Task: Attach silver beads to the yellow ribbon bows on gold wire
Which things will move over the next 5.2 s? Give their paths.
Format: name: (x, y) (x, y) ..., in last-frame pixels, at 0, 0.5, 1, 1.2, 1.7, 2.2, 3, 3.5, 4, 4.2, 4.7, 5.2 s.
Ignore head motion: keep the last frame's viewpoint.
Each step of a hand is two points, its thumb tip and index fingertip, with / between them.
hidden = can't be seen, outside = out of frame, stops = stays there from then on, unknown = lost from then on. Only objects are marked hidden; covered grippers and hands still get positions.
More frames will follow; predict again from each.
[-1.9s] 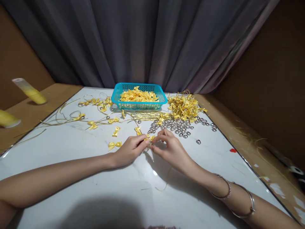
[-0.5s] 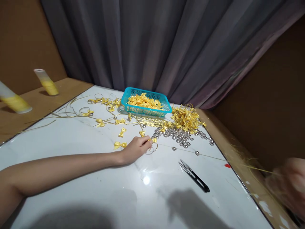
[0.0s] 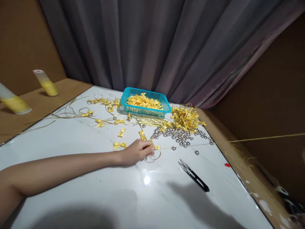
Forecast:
yellow ribbon bow with gold wire loop and bead: (155, 148) (157, 154) (159, 155) (159, 156) (159, 156) (160, 158) (158, 155) (158, 157) (159, 149) (159, 147) (156, 143) (157, 142)
sewing needle with yellow thread: hidden (208, 125) (168, 155) (165, 157) (163, 154) (161, 155) (161, 151) hidden hidden hidden (158, 149) (155, 149)
left hand: (156, 147)/(150, 156) (156, 153)/(150, 161) (156, 156)/(149, 163) (157, 158)/(151, 166) (157, 158)/(151, 166) (157, 161)/(152, 168) (156, 155)/(149, 162) (157, 157)/(152, 164) (155, 153)/(154, 159) (155, 151)/(155, 158) (154, 147)/(151, 154) (154, 146)/(152, 152)

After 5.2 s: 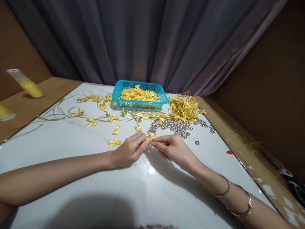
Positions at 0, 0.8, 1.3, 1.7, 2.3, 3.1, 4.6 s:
yellow ribbon bow with gold wire loop and bead: (152, 137) (147, 131) (145, 129) (145, 129) (149, 136) (152, 148) (148, 133)
left hand: (148, 141)/(147, 148) (145, 133)/(143, 141) (143, 129)/(142, 138) (143, 130)/(142, 139) (148, 138)/(146, 147) (151, 146)/(149, 157) (144, 135)/(145, 143)
right hand: (152, 142)/(153, 154) (182, 195)/(191, 210) unknown

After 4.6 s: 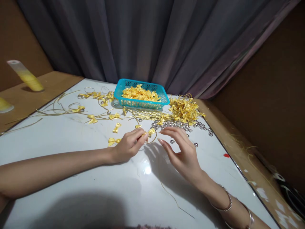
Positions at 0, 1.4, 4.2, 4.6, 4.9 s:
yellow ribbon bow with gold wire loop and bead: (150, 133) (150, 133) (138, 121) (138, 120) (136, 119)
sewing needle with yellow thread: hidden hidden (221, 177) (198, 190) (193, 187)
left hand: (146, 135)/(146, 143) (147, 137)/(147, 144) (139, 119)/(137, 128) (138, 118)/(137, 126) (136, 116)/(136, 124)
right hand: (162, 140)/(159, 135) (156, 146)/(155, 152) (239, 188)/(228, 180) (207, 196)/(202, 189) (200, 184)/(197, 191)

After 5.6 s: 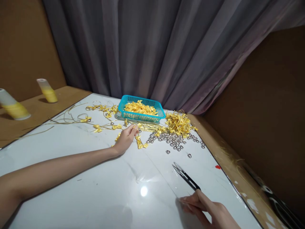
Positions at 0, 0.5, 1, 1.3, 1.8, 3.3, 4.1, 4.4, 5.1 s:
yellow ribbon bow with gold wire loop and bead: (138, 128) (138, 129) (141, 131) (152, 149) (154, 157) (154, 149) stops
left hand: (137, 127)/(137, 133) (138, 127)/(137, 133) (142, 131)/(141, 138) (151, 147)/(147, 158) (152, 156)/(148, 166) (153, 149)/(148, 155) stops
right hand: (190, 203)/(189, 209) (198, 200)/(196, 205) (195, 199)/(188, 199) (172, 159)/(165, 159) (159, 160)/(156, 162) (164, 156)/(160, 164) (165, 156)/(159, 161) stops

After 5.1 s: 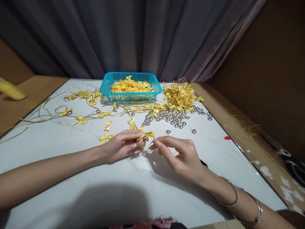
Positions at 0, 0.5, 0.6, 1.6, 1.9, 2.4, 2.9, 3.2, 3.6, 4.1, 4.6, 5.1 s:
yellow ribbon bow with gold wire loop and bead: (146, 135) (146, 136) (146, 136) (146, 137) (146, 138) (145, 142) (144, 142) (144, 143) (145, 140) (144, 140) (144, 143) (145, 143)
left hand: (143, 135)/(139, 143) (144, 135)/(138, 143) (144, 135)/(139, 143) (144, 136)/(138, 143) (143, 137)/(137, 145) (143, 140)/(136, 147) (142, 141)/(134, 147) (143, 141)/(134, 148) (142, 139)/(135, 146) (142, 136)/(135, 144) (143, 140)/(135, 148) (143, 140)/(136, 146)
right hand: (158, 143)/(153, 148) (157, 144)/(152, 148) (157, 144)/(151, 148) (158, 144)/(152, 150) (157, 144)/(151, 150) (159, 146)/(152, 151) (158, 146)/(153, 153) (156, 145)/(156, 159) (155, 145)/(154, 158) (154, 144)/(153, 156) (154, 146)/(154, 159) (155, 145)/(155, 158)

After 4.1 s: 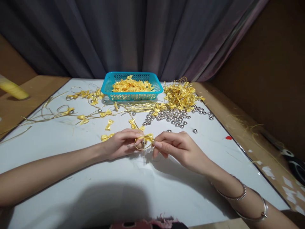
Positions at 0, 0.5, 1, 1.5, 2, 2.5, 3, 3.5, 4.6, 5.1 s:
yellow ribbon bow with gold wire loop and bead: (145, 139) (146, 142) (146, 142) (145, 139) (145, 145) (145, 145) (145, 138) stops
right hand: (155, 143)/(154, 155) (155, 145)/(155, 158) (156, 144)/(156, 157) (156, 142)/(154, 153) (156, 147)/(156, 161) (155, 147)/(155, 162) (151, 142)/(149, 154) (153, 143)/(152, 153) (154, 143)/(153, 153) (154, 145)/(154, 154)

